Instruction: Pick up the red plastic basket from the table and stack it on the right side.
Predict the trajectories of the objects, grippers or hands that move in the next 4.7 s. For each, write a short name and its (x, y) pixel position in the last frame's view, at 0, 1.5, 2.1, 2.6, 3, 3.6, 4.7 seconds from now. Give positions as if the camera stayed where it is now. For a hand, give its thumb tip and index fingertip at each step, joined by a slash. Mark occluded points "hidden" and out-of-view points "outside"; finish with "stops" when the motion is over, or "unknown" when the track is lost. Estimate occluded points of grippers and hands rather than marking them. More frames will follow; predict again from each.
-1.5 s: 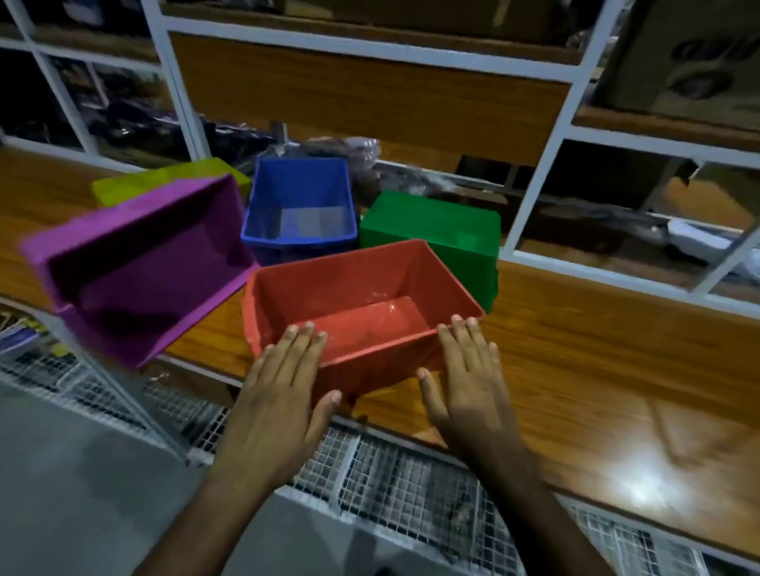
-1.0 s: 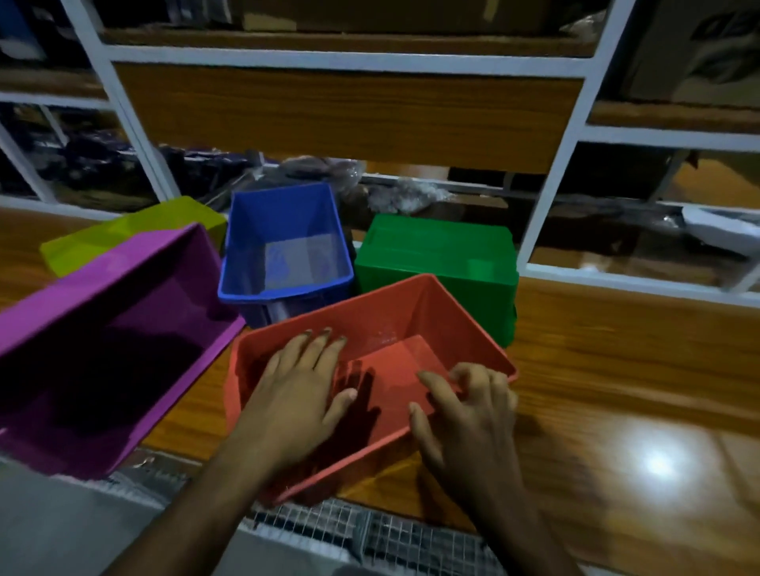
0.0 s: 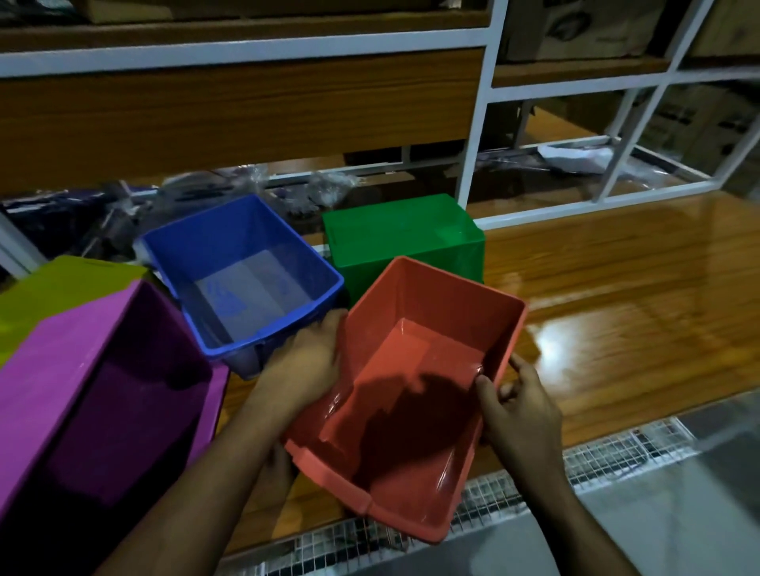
red plastic basket: (410, 392) (467, 413) (496, 394) (679, 411) outside outside outside
left hand: (342, 345)/(347, 306) (370, 418)/(380, 404) (407, 395)/(414, 387) (579, 367)/(590, 353) outside outside outside
right hand: (480, 376)/(502, 350) (518, 352)/(505, 355) (556, 345)/(536, 329) outside/(754, 380) outside outside outside

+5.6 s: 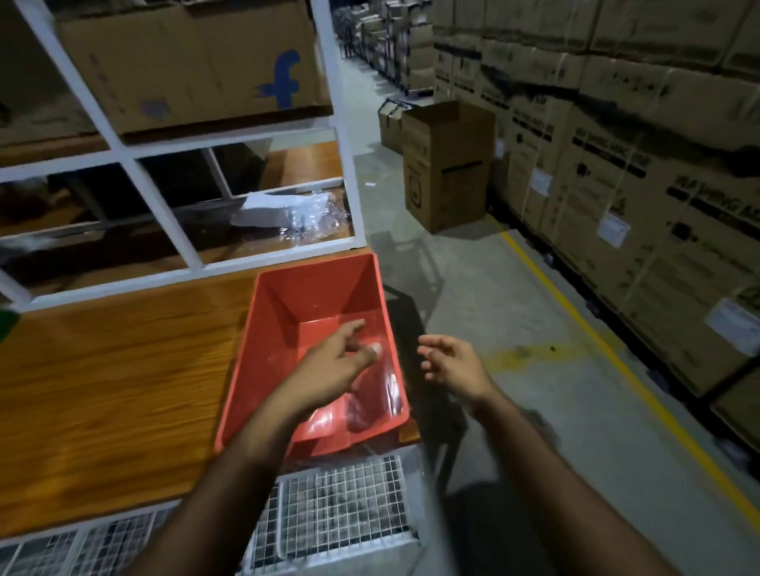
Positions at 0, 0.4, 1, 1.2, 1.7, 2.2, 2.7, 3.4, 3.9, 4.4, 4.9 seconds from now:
red plastic basket: (315, 350) (325, 352) (338, 343) (342, 346) (342, 345) (344, 345) (346, 347) (334, 348) (330, 347) (332, 349) (338, 347)
left hand: (377, 346)/(366, 318) (407, 365)/(398, 318) (421, 352)/(412, 316) (421, 350)/(415, 315) (416, 355)/(414, 319) (417, 356)/(415, 320) (382, 331)/(382, 306) (259, 359)/(268, 338) (261, 353)/(265, 337) (255, 362)/(260, 340) (253, 355)/(254, 339)
right hand: (425, 355)/(419, 347) (416, 382)/(398, 364) (415, 370)/(395, 357) (410, 366)/(391, 364) (410, 371)/(393, 363) (409, 368)/(395, 361) (428, 369)/(419, 361) (405, 327)/(398, 321) (407, 321)/(400, 320) (405, 332)/(402, 318) (408, 325)/(407, 316)

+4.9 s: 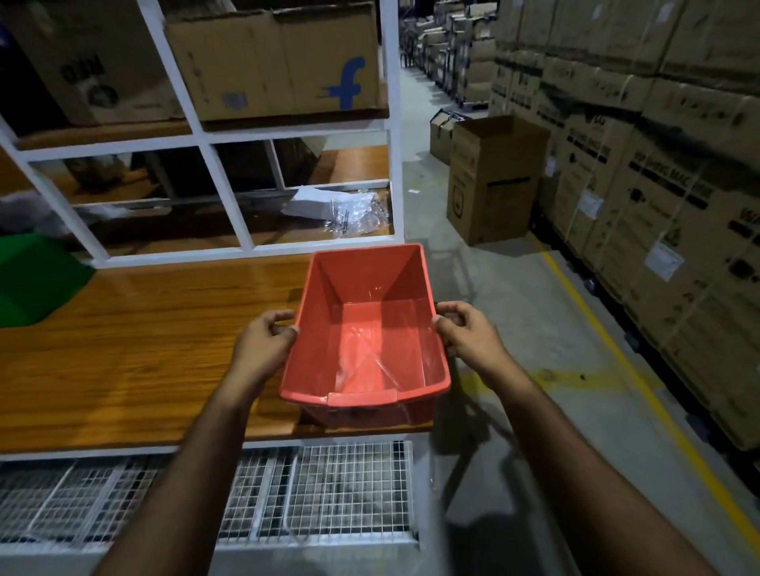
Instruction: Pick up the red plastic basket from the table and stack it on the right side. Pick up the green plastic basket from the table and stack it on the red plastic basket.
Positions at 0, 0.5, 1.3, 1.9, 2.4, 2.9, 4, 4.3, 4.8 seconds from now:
red plastic basket: (367, 335) (347, 334) stops
green plastic basket: (36, 278) (36, 278) (36, 278) (36, 278) (47, 288) (72, 305) (69, 292) (72, 297) (62, 286)
left hand: (294, 324)/(296, 310) (253, 357)/(251, 331) outside outside outside outside outside outside outside
right hand: (436, 317)/(436, 310) (346, 347)/(351, 311) outside outside outside outside outside outside outside

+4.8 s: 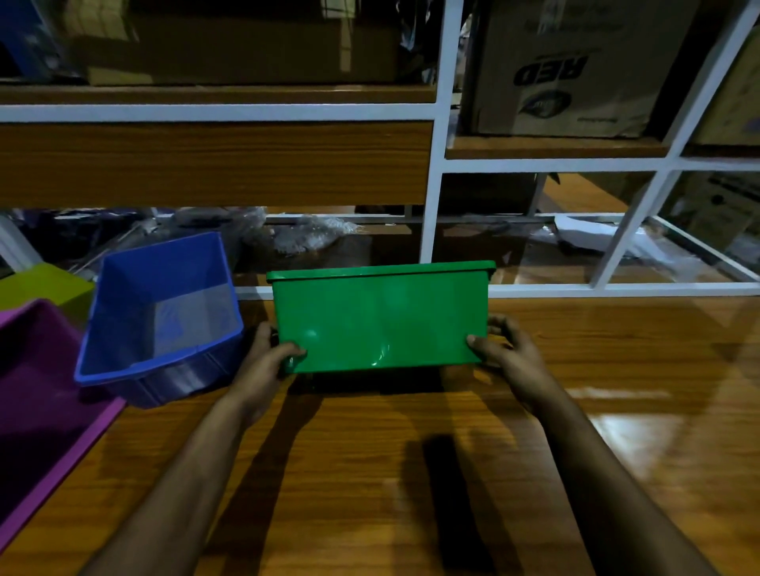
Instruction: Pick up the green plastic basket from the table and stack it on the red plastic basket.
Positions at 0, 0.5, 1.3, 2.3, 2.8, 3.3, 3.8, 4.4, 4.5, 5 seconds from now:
green plastic basket: (382, 318) (388, 349) (383, 352) (392, 389) (397, 390) (485, 426) outside hidden hidden outside
left hand: (301, 351)/(298, 328) (263, 340)/(300, 342) (374, 388)/(394, 366) (313, 361)/(321, 346) (318, 377)/(331, 359) (405, 388)/(423, 362) outside outside outside outside
right hand: (472, 340)/(478, 321) (485, 393)/(475, 358) (449, 371)/(453, 377) (459, 368)/(454, 370) (467, 364)/(454, 371) (582, 435)/(568, 423) outside unknown

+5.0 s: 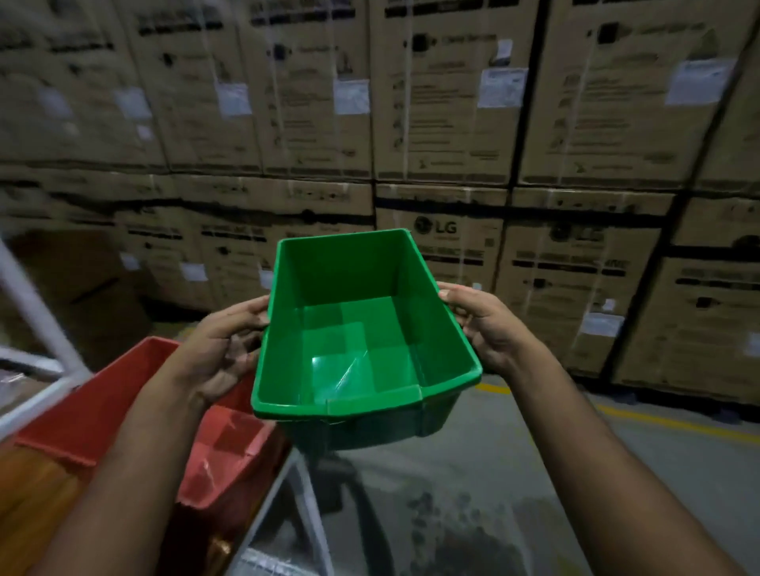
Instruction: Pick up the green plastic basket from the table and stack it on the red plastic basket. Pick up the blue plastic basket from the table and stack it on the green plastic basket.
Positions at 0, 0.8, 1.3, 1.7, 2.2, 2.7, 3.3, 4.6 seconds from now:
green plastic basket: (360, 338) (180, 360) (179, 391) (184, 409) (189, 416) (186, 415) (160, 400) (160, 400)
left hand: (274, 321)/(290, 298) (84, 374)/(76, 354) (89, 429)/(89, 403) (111, 463)/(111, 436) (116, 468)/(106, 452) (116, 473)/(101, 463) (130, 467)/(103, 456) unknown
right hand: (439, 299)/(427, 290) (235, 278)/(212, 285) (228, 316)/(212, 319) (234, 343)/(226, 346) (237, 349)/(230, 353) (239, 346)/(232, 352) (225, 355)/(207, 344) unknown

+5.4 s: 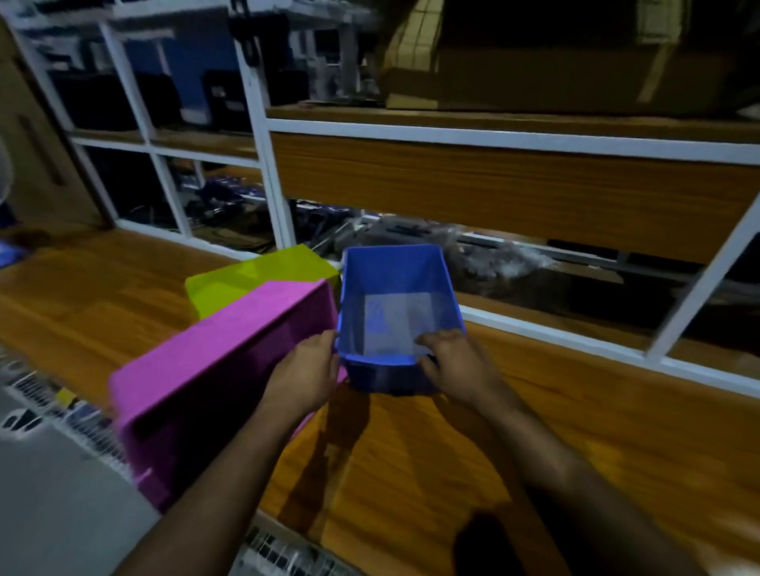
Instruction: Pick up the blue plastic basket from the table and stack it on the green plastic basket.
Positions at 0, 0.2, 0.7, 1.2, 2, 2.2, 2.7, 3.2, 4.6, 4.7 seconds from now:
blue plastic basket: (398, 315) (387, 308) (402, 344) (425, 381) (416, 397) (423, 398) (549, 504) hidden hidden hidden
left hand: (338, 357)/(341, 341) (329, 337)/(331, 325) (354, 333)/(355, 333) (362, 359)/(365, 339) (348, 365)/(359, 347) (358, 363)/(368, 342) (481, 414)/(508, 400) outside unknown
right hand: (417, 355)/(417, 337) (411, 346)/(415, 352) (430, 383)/(441, 390) (475, 351)/(480, 336) (496, 373)/(481, 371) (510, 384)/(495, 378) (693, 574)/(672, 531) unknown

